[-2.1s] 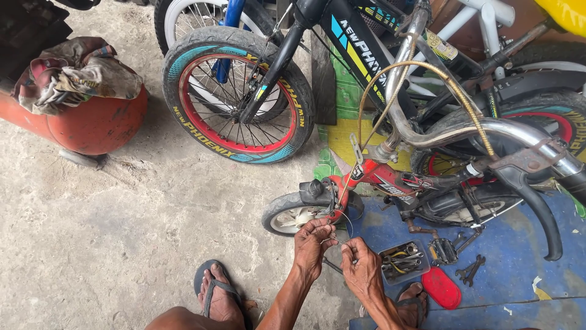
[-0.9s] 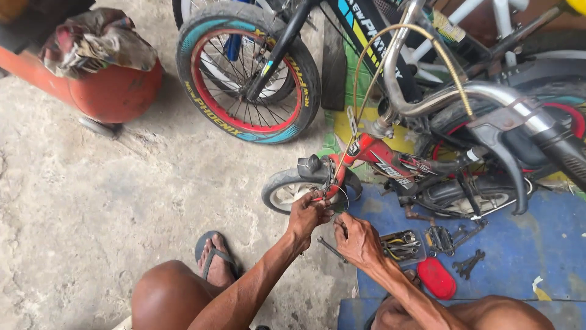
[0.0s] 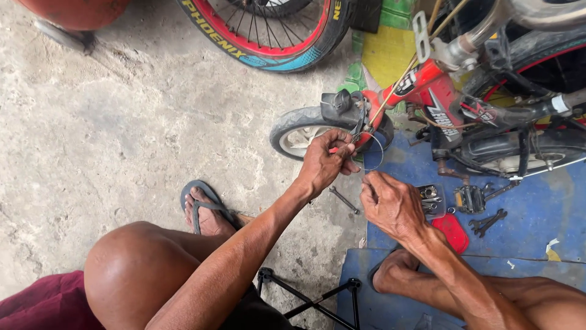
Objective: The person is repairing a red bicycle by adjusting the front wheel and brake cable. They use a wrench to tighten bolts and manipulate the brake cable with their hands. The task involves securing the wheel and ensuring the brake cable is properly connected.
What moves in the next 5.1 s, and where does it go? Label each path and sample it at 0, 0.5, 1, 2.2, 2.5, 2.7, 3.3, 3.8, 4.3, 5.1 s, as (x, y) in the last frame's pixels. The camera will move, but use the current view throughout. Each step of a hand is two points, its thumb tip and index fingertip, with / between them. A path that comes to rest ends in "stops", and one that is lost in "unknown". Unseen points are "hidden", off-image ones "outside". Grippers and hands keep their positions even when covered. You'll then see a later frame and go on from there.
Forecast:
thin silver brake cable wire: (378, 160) (385, 166) (377, 167) (371, 163) (368, 167) (363, 169) (362, 167) (363, 163) (366, 162) (360, 164)
left hand: (352, 144)/(353, 143) (356, 151)/(356, 153) (354, 146)/(354, 142) (353, 147)/(352, 141) (353, 146)/(353, 143) (356, 144)/(352, 139) (372, 151)/(358, 133) (357, 145)/(360, 140) (356, 154)/(350, 148) (358, 146)/(354, 132)
right hand: (365, 186)/(370, 183) (391, 181)/(394, 179) (381, 180)/(384, 178) (407, 160)/(407, 158) (385, 175)/(384, 170) (379, 177)/(377, 175) (371, 185)/(368, 185) (396, 178)/(393, 177) (421, 167)/(416, 165) (385, 177)/(372, 173)

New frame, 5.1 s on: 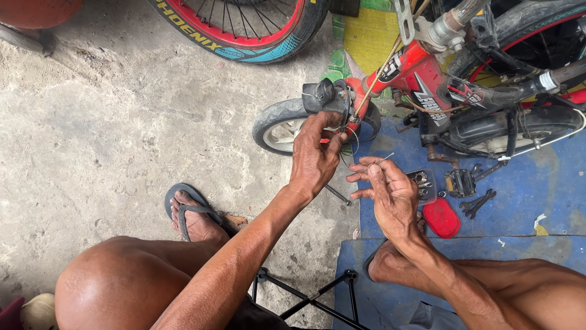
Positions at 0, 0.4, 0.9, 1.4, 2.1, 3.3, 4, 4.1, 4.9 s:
thin silver brake cable wire: (348, 154) (348, 154) (354, 152) (355, 151) (352, 146) (345, 137) (351, 142) stops
left hand: (344, 135)/(340, 121) (347, 134)/(351, 127) (341, 133)/(340, 131) (344, 141)/(343, 141) (340, 140)/(339, 139) (341, 140)/(341, 141) (342, 140)/(343, 140) (342, 140)/(342, 140) (354, 153)/(357, 132)
right hand: (374, 166)/(361, 162) (372, 170)/(359, 166) (403, 160)/(397, 149) (399, 159)/(400, 155) (368, 150)/(362, 142) (349, 142)/(354, 135) (371, 135)/(373, 127) (383, 138)/(384, 128) (368, 149)/(368, 141)

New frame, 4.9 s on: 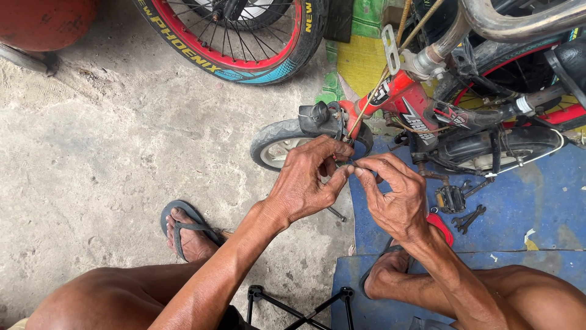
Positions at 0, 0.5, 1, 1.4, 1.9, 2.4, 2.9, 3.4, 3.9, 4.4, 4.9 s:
thin silver brake cable wire: (347, 163) (350, 162) (339, 162) (346, 164) (346, 164) (343, 157) (356, 152) (349, 170) (348, 169) (340, 161) (342, 158)
left hand: (347, 173)/(349, 153) (345, 164)/(341, 166) (321, 153)/(329, 146) (343, 163)/(335, 172) (345, 151)/(339, 158) (334, 142)/(333, 149) (345, 145)/(339, 162) (337, 170)/(334, 159) (334, 168)/(333, 158) (334, 163)/(330, 155) (329, 157)/(328, 162)
right hand: (360, 169)/(360, 162) (357, 171)/(357, 163) (353, 173)/(352, 165) (353, 174)/(352, 164) (348, 179)/(352, 166) (350, 169)/(351, 160) (367, 158)/(372, 149) (373, 157)/(371, 151) (367, 166)/(359, 158) (355, 158)/(350, 151) (348, 165)/(352, 151)

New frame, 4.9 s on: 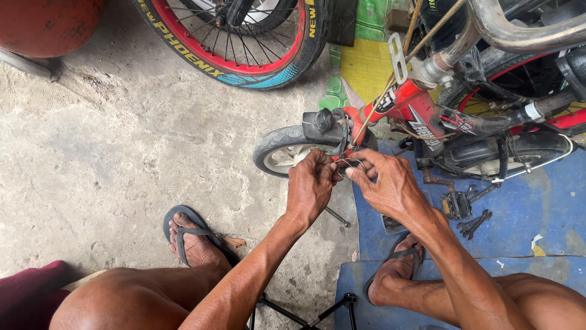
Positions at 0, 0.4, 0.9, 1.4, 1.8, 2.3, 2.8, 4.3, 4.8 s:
left hand: (333, 164)/(331, 168) (325, 166)/(325, 168) (309, 162)/(309, 165) (316, 158)/(313, 154) (328, 155)/(332, 155) (340, 158)/(342, 148) (336, 164)/(340, 145) (344, 176)/(339, 167) (346, 175)/(341, 168)
right hand: (352, 172)/(356, 157) (351, 178)/(363, 160) (352, 171)/(356, 165) (350, 172)/(351, 162) (351, 173)/(351, 164) (346, 174)/(345, 164) (345, 168)/(346, 157) (351, 168)/(350, 169) (350, 166)/(356, 159)

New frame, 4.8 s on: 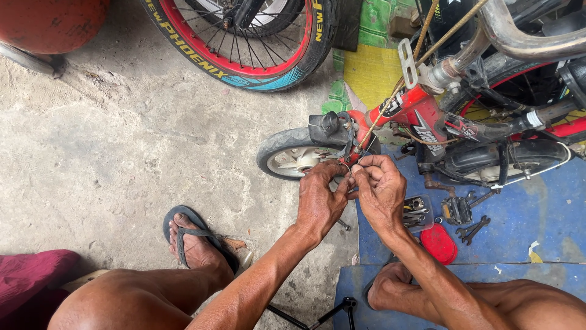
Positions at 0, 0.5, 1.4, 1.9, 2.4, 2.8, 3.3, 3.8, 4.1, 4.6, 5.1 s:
thin silver brake cable wire: (352, 171) (350, 169) (348, 170) (348, 171) (347, 170) (349, 169) (348, 172) (350, 171) (350, 167) (348, 168) (341, 164)
left hand: (351, 178)/(345, 170) (350, 180)/(346, 170) (336, 170)/(339, 161) (340, 173)/(341, 165) (339, 171)/(341, 164) (338, 171)/(343, 166) (338, 171)/(343, 164) (346, 175)/(344, 165) (357, 176)/(345, 166) (356, 172)/(345, 167) (351, 171)/(340, 165)
right hand: (355, 169)/(361, 162) (356, 168)/(371, 140) (358, 166)/(372, 134) (358, 169)/(372, 141) (356, 166)/(368, 140) (359, 167)/(367, 142) (358, 168)/(365, 146) (356, 166)/(363, 150) (356, 166)/(362, 151) (353, 165)/(357, 153) (348, 162)/(352, 150)

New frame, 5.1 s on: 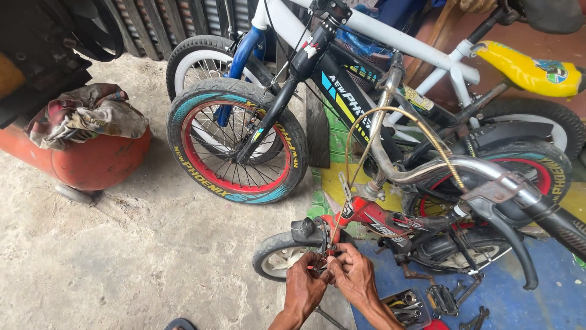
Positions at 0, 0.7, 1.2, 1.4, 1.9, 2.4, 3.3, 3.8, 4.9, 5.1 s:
left hand: (332, 268)/(323, 264) (332, 270)/(322, 262) (318, 267)/(319, 258) stops
right hand: (330, 260)/(333, 249) (330, 263)/(332, 253) (328, 257)/(327, 260) (328, 257)/(326, 260) (328, 256)/(326, 260) (330, 256)/(327, 260) (328, 258)/(331, 249) (332, 259)/(333, 245) (331, 260)/(332, 250) (331, 260)/(333, 250)

